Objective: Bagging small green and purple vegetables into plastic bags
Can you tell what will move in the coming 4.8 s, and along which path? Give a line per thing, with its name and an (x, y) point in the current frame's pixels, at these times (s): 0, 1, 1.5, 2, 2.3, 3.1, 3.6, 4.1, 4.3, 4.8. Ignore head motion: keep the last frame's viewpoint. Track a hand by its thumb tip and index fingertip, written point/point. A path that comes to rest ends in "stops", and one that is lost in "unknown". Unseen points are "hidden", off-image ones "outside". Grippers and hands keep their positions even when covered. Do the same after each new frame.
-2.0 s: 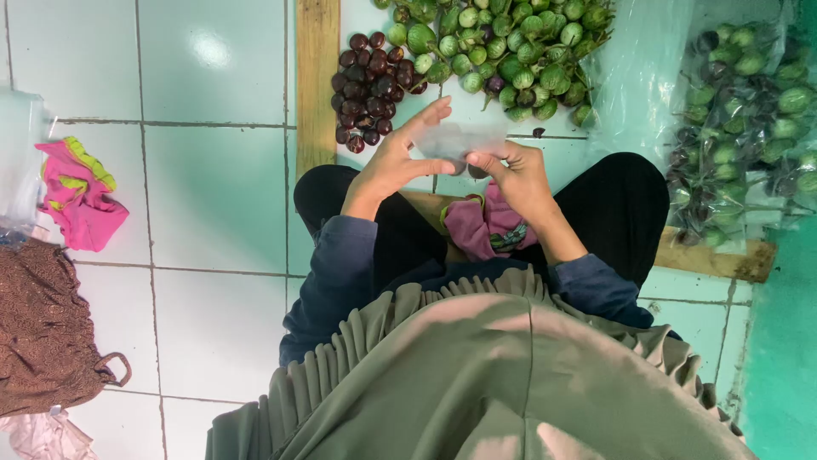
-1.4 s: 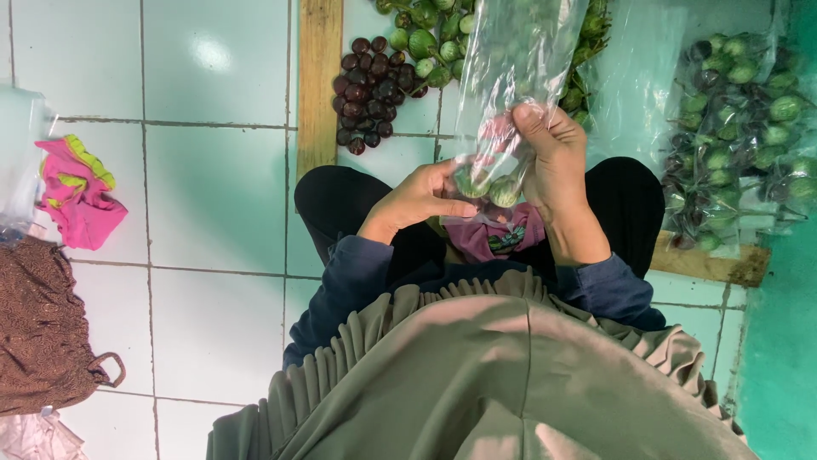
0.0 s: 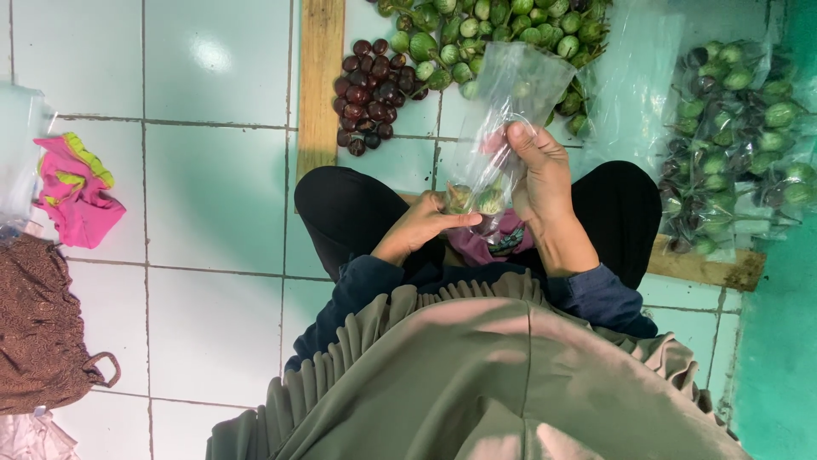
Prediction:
clear bag of green and purple vegetables: (479, 192) (481, 207) (482, 93) (455, 141) (455, 138) (457, 128) stops
left hand: (485, 221)/(483, 211) (465, 198)/(483, 206) (462, 100)/(466, 107) (436, 194)/(430, 191) (442, 184)/(455, 170) (442, 175)/(456, 154) (429, 191)/(444, 181) (443, 183)/(444, 168) (438, 171)/(435, 175) (460, 171)/(464, 163)
right hand: (515, 126)/(510, 133) (511, 134)/(497, 138) (496, 88)/(494, 89) (486, 202)/(481, 200) (485, 176)/(476, 171) (475, 165)/(467, 151) (480, 192)/(468, 181) (471, 174)/(473, 179) stops

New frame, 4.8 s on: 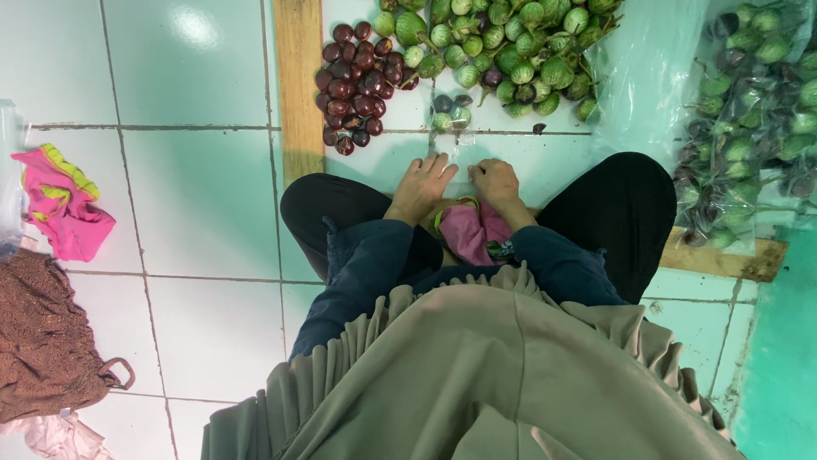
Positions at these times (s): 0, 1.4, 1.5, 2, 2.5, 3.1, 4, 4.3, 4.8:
left hand: (452, 172)/(457, 165) (430, 171)/(435, 164) (426, 169)/(434, 163) (427, 170)/(429, 168) (432, 170)/(433, 164) (427, 167)/(420, 165) (437, 162)/(437, 160) stops
right hand: (473, 167)/(474, 172) (465, 169)/(469, 167) (466, 168)/(470, 166) (472, 166)/(471, 161) (467, 175)/(471, 163) (471, 164)/(478, 163) (464, 165)/(467, 161) (465, 163)/(468, 163) (451, 168)/(461, 163)

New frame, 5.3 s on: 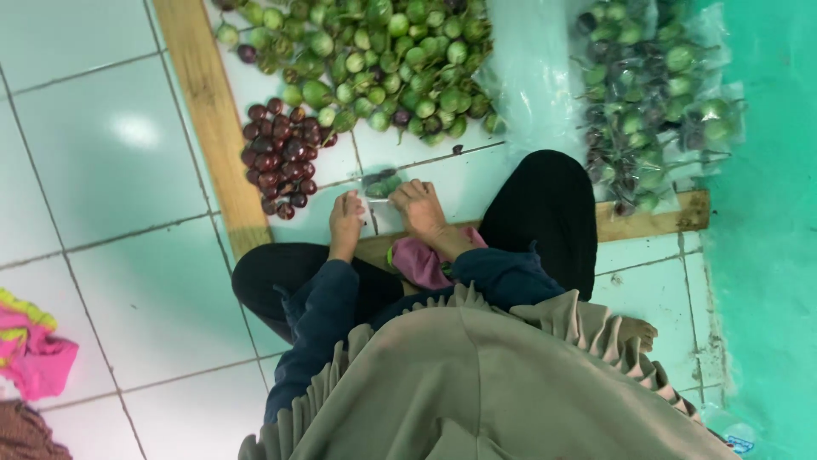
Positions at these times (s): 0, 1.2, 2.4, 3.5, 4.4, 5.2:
clear bag of green and purple vegetables: (380, 185) (594, 205) (678, 193) stops
left hand: (352, 193)/(355, 193) (591, 204)/(586, 204) (686, 225)/(676, 197) (684, 216)/(674, 182) (404, 176)/(399, 162) (367, 207)/(364, 194)
right hand: (392, 199)/(394, 203) (643, 208)/(633, 210) (723, 182)/(722, 184) (712, 194)/(728, 184) (494, 149)/(490, 136) (453, 119)/(440, 120)

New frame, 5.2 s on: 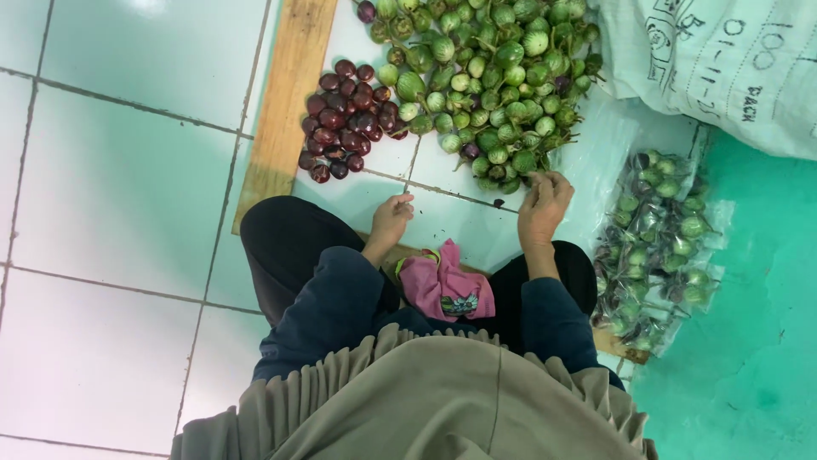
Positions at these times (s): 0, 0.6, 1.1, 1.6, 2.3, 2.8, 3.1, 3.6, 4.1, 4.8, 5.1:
pink cloth with green trim: (446, 285) (442, 281) (448, 279) (451, 275) (443, 276) (461, 273) (450, 275) (431, 274) (445, 277) stops
round dark purple vegetable: hidden hidden (407, 207) hidden hidden (443, 261) (433, 268) hidden hidden hidden (438, 279)
left hand: (409, 213)/(411, 199) (373, 134)/(380, 113) (416, 208)/(414, 199) (449, 271)/(453, 267) (441, 268)/(443, 265) (445, 246)/(447, 242) (443, 281)/(455, 268) (441, 272)/(441, 271) (455, 277)/(459, 270) (450, 282)/(457, 282) (455, 276)/(461, 268)
right hand: (539, 183)/(529, 177) (415, 291)/(412, 259) (451, 273)/(446, 270) (441, 286)/(449, 259) (453, 280)/(459, 265) (471, 288)/(484, 259) (461, 284)/(464, 259) (432, 291)/(447, 256) (454, 284)/(461, 264) (448, 290)/(455, 263) (462, 281)/(462, 273)

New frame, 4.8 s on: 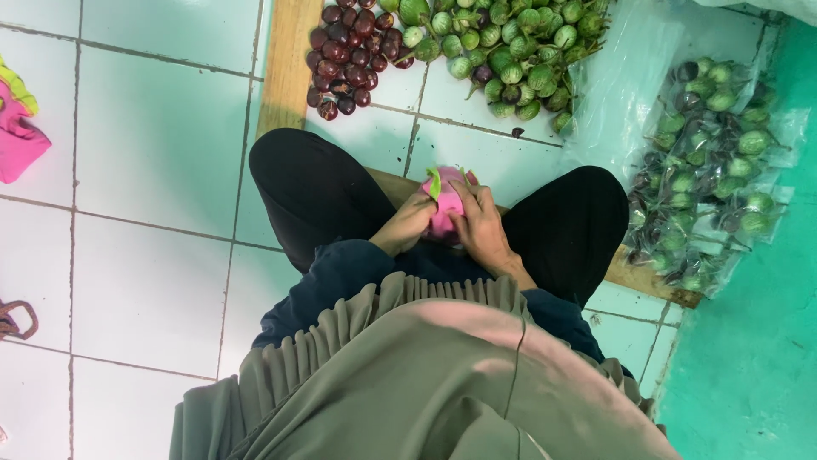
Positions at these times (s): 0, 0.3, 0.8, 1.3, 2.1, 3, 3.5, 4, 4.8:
round dark purple vegetable: hidden (436, 200) (440, 196) (443, 191) (439, 192) (444, 190) (451, 185) (443, 190) (560, 147)
left hand: (446, 199)/(454, 200) (453, 195)/(461, 188) (437, 196)/(445, 197) (457, 190)/(456, 179) (458, 200)/(457, 187) (453, 188)/(464, 185) (458, 182)/(454, 179) (457, 199)/(459, 185) (550, 151)/(563, 137)
right hand: (445, 208)/(450, 179) (462, 202)/(463, 195) (447, 207)/(452, 181) (464, 199)/(465, 200) (451, 211)/(463, 182) (453, 208)/(467, 179) (458, 202)/(465, 195) (462, 205)/(466, 192) (562, 145)/(560, 138)

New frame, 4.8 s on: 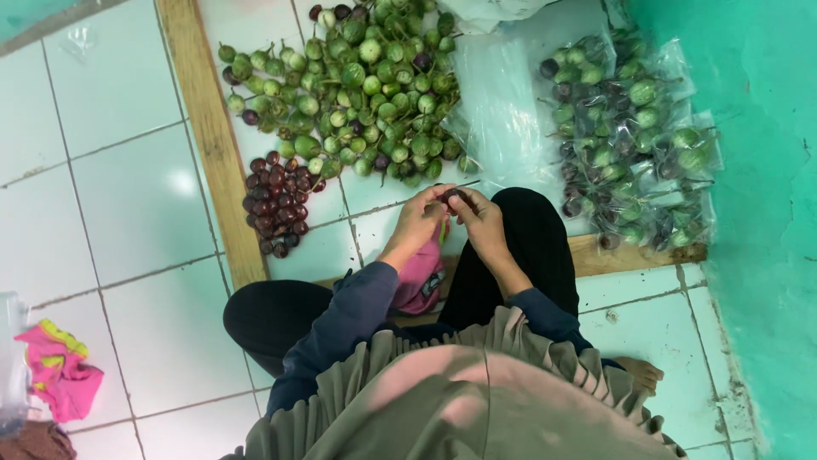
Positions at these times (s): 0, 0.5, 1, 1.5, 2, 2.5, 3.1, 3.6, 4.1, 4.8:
round dark purple vegetable: (452, 197) (506, 153) (521, 147) (500, 176) (454, 307) (452, 256) (370, 236) (366, 240) (347, 259) (333, 267)
small clear plastic bag: hidden (497, 115) (502, 119) (489, 153) (437, 228) (373, 243) (350, 258) (357, 260) (352, 274) (347, 291)
left hand: (445, 204)/(451, 188) (482, 154)/(481, 144) (490, 161)/(485, 151) (487, 134)/(477, 158) (427, 213)/(448, 210) (374, 237)/(369, 231) (361, 268)/(357, 258) (362, 269)/(360, 261) (360, 265)/(361, 263) (344, 267)/(343, 248)
right hand: (450, 196)/(449, 189) (502, 151)/(510, 153) (516, 146)/(525, 153) (500, 177)/(500, 167) (448, 317)/(441, 303) (450, 261)/(449, 246) (369, 248)/(365, 226) (364, 249)/(358, 229) (353, 258)/(343, 242) (344, 263)/(320, 246)

